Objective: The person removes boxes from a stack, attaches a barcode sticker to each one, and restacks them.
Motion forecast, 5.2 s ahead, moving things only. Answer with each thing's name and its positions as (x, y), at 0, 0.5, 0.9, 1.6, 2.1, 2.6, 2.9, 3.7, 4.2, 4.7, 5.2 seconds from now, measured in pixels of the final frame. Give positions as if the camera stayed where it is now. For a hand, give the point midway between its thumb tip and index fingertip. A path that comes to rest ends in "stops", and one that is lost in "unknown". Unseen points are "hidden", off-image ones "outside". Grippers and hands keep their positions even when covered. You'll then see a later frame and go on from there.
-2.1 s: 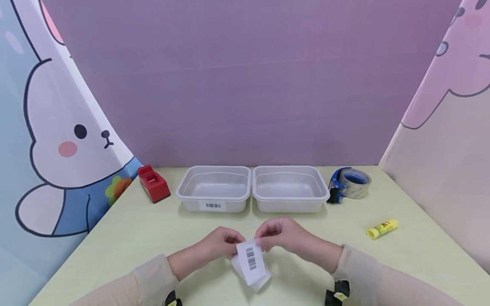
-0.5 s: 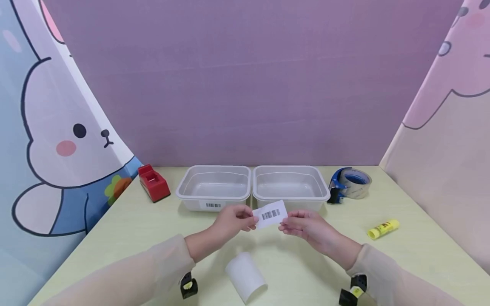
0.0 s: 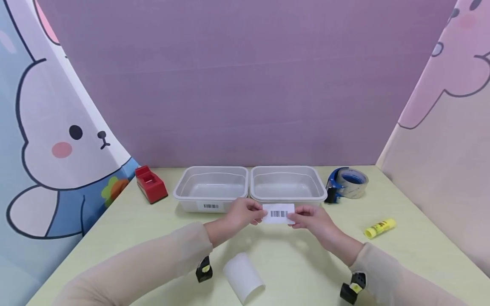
white barcode sticker: (279, 213) (282, 212) (285, 211) (288, 210) (287, 209) (287, 208) (287, 208) (288, 207) stops
left hand: (264, 214) (270, 212) (273, 211) (274, 210) (274, 209) (272, 212) (280, 215) (281, 211) (280, 212) stops
right hand: (287, 216) (291, 216) (294, 214) (295, 212) (295, 208) (295, 207) (295, 207) (295, 206) (296, 208) (287, 207) (293, 209)

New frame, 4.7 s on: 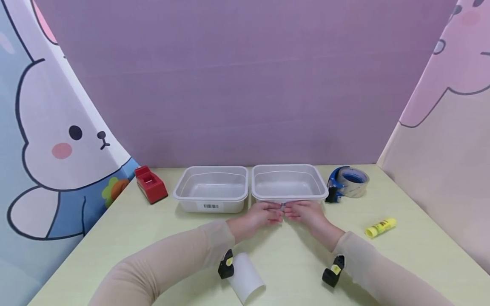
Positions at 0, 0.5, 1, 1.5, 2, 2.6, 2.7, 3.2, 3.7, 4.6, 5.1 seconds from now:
left hand: (279, 212) (278, 214) (278, 215) (277, 218) (275, 220) (255, 200) (249, 194) (217, 175) (188, 172) (179, 183) (177, 185)
right hand: (288, 206) (293, 209) (297, 209) (304, 211) (310, 212) (312, 189) (313, 185) (311, 172) (318, 170) (321, 181) (321, 185)

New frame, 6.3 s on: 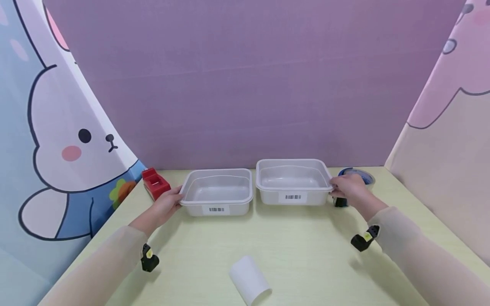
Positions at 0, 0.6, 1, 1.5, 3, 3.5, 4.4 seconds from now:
white barcode sticker: (293, 197) (284, 184) (270, 181) (246, 183) (213, 197) hidden hidden
white plastic box: (293, 181) (285, 168) (270, 165) (244, 167) (215, 179) stops
right hand: (330, 182) (322, 167) (308, 162) (283, 164) (248, 182) (248, 184) (252, 183)

